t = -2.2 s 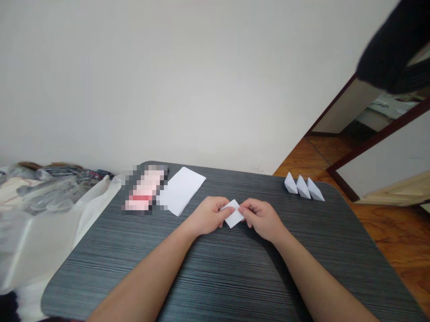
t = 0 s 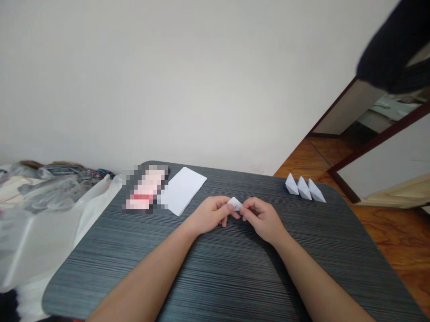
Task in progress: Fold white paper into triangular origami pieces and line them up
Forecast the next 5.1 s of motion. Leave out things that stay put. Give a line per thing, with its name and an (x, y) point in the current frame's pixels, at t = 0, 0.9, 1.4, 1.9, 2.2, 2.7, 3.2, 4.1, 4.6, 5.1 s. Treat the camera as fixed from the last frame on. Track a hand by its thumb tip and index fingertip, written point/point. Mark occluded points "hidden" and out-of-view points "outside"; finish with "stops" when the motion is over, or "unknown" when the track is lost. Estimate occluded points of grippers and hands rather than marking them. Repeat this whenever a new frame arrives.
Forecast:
white folded paper boat: (234, 205) (234, 206) (233, 206) (232, 206) (231, 206) (237, 203) (241, 198) (239, 203) (234, 206) (233, 215)
left hand: (236, 207)/(239, 214) (236, 208)/(239, 216) (236, 208)/(237, 217) (238, 211)/(238, 219) (238, 211)/(238, 221) (236, 206)/(236, 216) (227, 195)/(231, 208) (233, 203)/(231, 214) (236, 207)/(235, 217) (235, 205)/(235, 219)
right hand: (242, 210)/(243, 213) (242, 210)/(242, 206) (242, 210)/(244, 219) (242, 209)/(244, 219) (240, 211)/(244, 220) (245, 205)/(248, 217) (250, 201)/(252, 212) (248, 204)/(251, 215) (241, 210)/(244, 220) (240, 214)/(244, 225)

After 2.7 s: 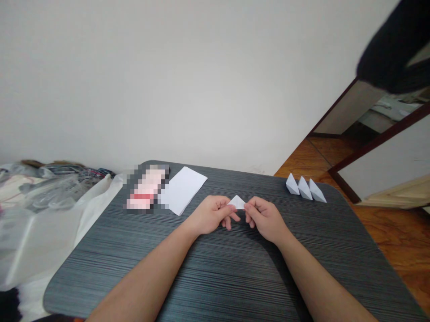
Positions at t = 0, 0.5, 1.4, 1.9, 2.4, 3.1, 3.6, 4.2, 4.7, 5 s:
white folded paper boat: (237, 203) (242, 198) (240, 202) (234, 206) (234, 215) (241, 210) (241, 213) (237, 215) (238, 207) (237, 204)
left hand: (237, 206)/(237, 215) (228, 195)/(232, 208) (233, 203)/(232, 214) (237, 207)/(236, 217) (236, 205)/(235, 219) (236, 206)/(234, 217) (239, 210)/(244, 218) (240, 211)/(241, 219) (235, 204)/(240, 199) (234, 202)/(238, 194)
right hand: (246, 205)/(248, 216) (251, 201)/(253, 212) (249, 204)/(252, 215) (242, 210)/(245, 220) (241, 214)/(244, 225) (243, 211)/(244, 210) (241, 213)/(243, 214) (238, 217)/(243, 215) (246, 207)/(238, 200) (247, 208)/(238, 201)

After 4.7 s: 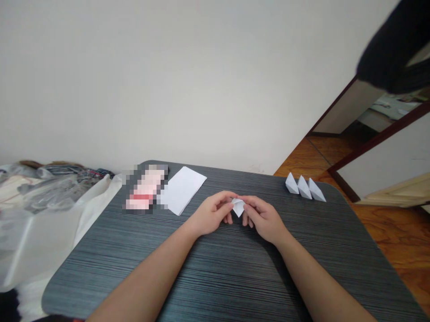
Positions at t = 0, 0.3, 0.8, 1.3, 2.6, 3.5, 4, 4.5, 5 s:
white folded paper boat: (238, 207) (237, 204) (235, 205) (234, 207) (237, 211) (236, 210) (236, 214) (236, 216) (236, 207)
left hand: (234, 204)/(240, 199) (234, 202)/(238, 194) (238, 209)/(239, 205) (237, 210)/(238, 206) (241, 217)/(239, 222) (238, 206)/(238, 220) (237, 207)/(235, 218) (236, 208)/(237, 220) (231, 199)/(237, 200)
right hand: (245, 206)/(238, 200) (246, 208)/(238, 201) (240, 211)/(239, 199) (241, 209)/(242, 216) (240, 209)/(239, 212) (243, 208)/(246, 218) (240, 210)/(241, 217) (240, 210)/(242, 216) (246, 201)/(246, 207)

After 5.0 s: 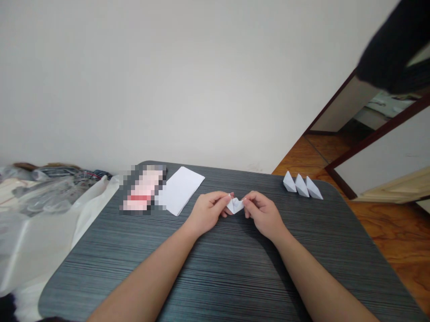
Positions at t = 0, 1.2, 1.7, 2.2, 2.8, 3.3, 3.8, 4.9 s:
left hand: (230, 198)/(236, 199) (225, 192)/(224, 195) (233, 202)/(234, 200) (232, 198)/(231, 201) (234, 204)/(233, 201) (235, 206)/(235, 205) (237, 211)/(238, 218) (236, 209)/(236, 220)
right hand: (245, 200)/(245, 206) (247, 201)/(244, 202) (247, 201)/(245, 206) (243, 204)/(242, 207) (243, 204)/(241, 212) (242, 205)/(241, 211) (240, 209)/(239, 215) (239, 208)/(239, 212)

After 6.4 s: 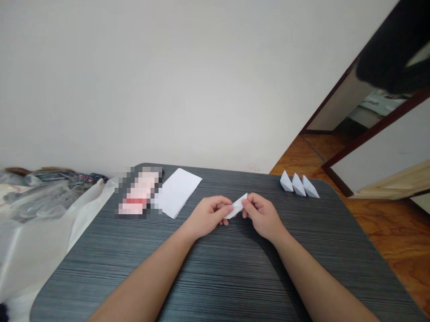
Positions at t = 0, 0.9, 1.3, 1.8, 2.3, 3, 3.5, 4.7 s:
left hand: (234, 207)/(236, 210) (230, 207)/(231, 218) (230, 204)/(231, 202) (229, 207)/(234, 212) (229, 208)/(233, 214) (227, 205)/(230, 210) stops
right hand: (244, 201)/(246, 213) (237, 208)/(239, 217) (242, 203)/(240, 209) (242, 204)/(239, 209) (240, 204)/(239, 207) (239, 208)/(236, 211) stops

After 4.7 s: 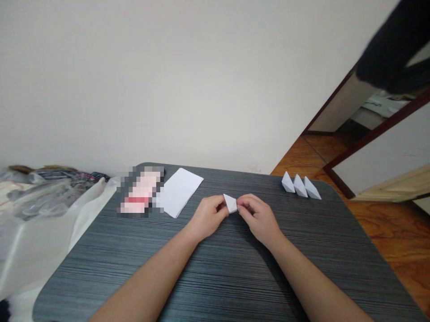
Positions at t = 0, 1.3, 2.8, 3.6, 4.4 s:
white folded paper boat: (230, 203) (231, 206) (233, 205) (276, 176) (275, 179)
right hand: (240, 206)/(236, 208) (240, 208)/(236, 210) (243, 209)/(234, 203) (280, 185)/(277, 183) (278, 189)/(279, 186)

